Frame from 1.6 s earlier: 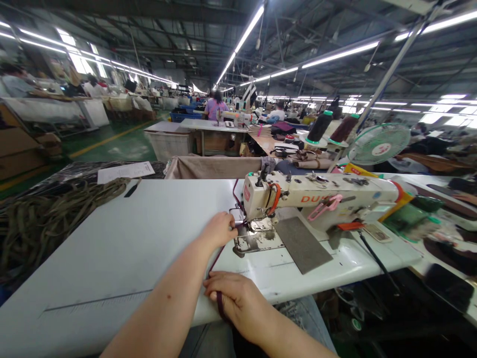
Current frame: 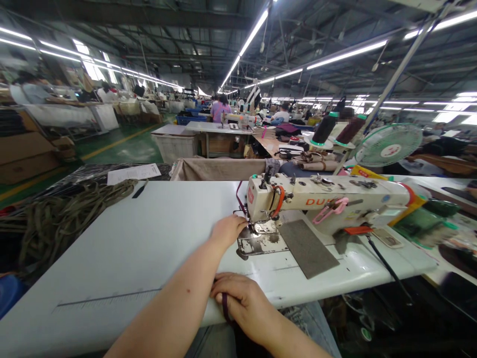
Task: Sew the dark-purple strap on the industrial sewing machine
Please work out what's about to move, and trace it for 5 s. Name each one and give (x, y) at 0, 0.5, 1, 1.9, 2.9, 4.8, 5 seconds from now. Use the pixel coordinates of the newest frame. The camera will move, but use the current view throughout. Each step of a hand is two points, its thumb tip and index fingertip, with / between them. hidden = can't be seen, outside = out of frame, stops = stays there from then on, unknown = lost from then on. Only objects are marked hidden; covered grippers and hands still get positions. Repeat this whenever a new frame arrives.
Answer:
dark-purple strap: (224, 300) (227, 296) (219, 248) (205, 281) (224, 241) (226, 234) (226, 234)
left hand: (246, 222)/(246, 225) (247, 220)/(247, 217) (216, 201)/(219, 206) (209, 225)/(206, 237) (219, 236)/(213, 252) (228, 223)/(228, 233) (232, 225)/(229, 233)
right hand: (218, 293)/(206, 301) (222, 290)/(212, 294) (224, 303)/(216, 309) outside (227, 241)/(231, 248) (234, 237)/(229, 238) (236, 234)/(230, 226)

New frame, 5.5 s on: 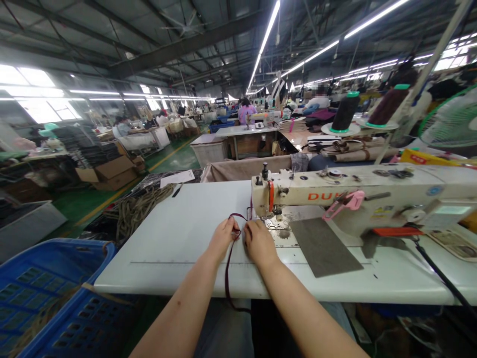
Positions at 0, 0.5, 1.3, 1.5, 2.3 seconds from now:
dark-purple strap: (235, 234) (236, 234) (224, 230) (220, 227) (240, 255)
left hand: (235, 215)/(235, 226) (233, 218)/(233, 215) (228, 215)/(227, 212) (228, 227)/(225, 227) (238, 273)/(243, 272)
right hand: (247, 227)/(243, 229) (241, 234)/(238, 241) (240, 232)/(243, 243) (245, 229)/(243, 230) (254, 224)/(257, 239)

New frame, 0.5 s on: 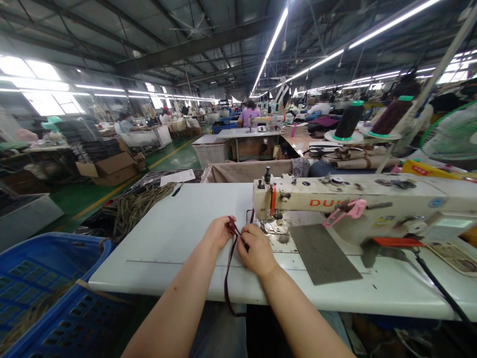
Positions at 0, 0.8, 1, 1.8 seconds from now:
dark-purple strap: (235, 237) (223, 232) (219, 229) (239, 258)
left hand: (233, 220)/(233, 218) (227, 217)/(227, 213) (228, 229)/(225, 229) (237, 276)/(241, 276)
right hand: (240, 237)/(238, 244) (239, 235)/(242, 246) (244, 232)/(242, 233) (254, 227)/(256, 243)

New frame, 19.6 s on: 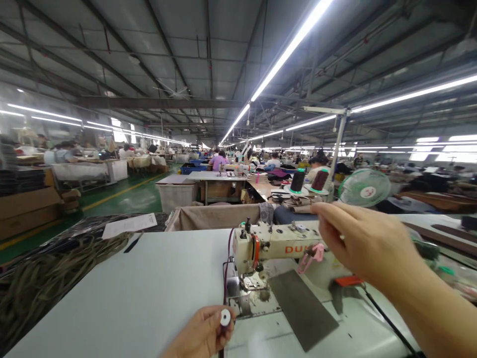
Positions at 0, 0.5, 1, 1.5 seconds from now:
silver thread bobbin: (225, 317) (231, 320) (231, 323) (232, 325)
left hand: (224, 310)/(231, 311) (228, 314)/(236, 313) (230, 321)/(237, 317) (231, 319)/(240, 321)
right hand: (327, 221)/(317, 219) (313, 230)/(310, 229) (300, 223)/(302, 219) (297, 224)/(301, 222)

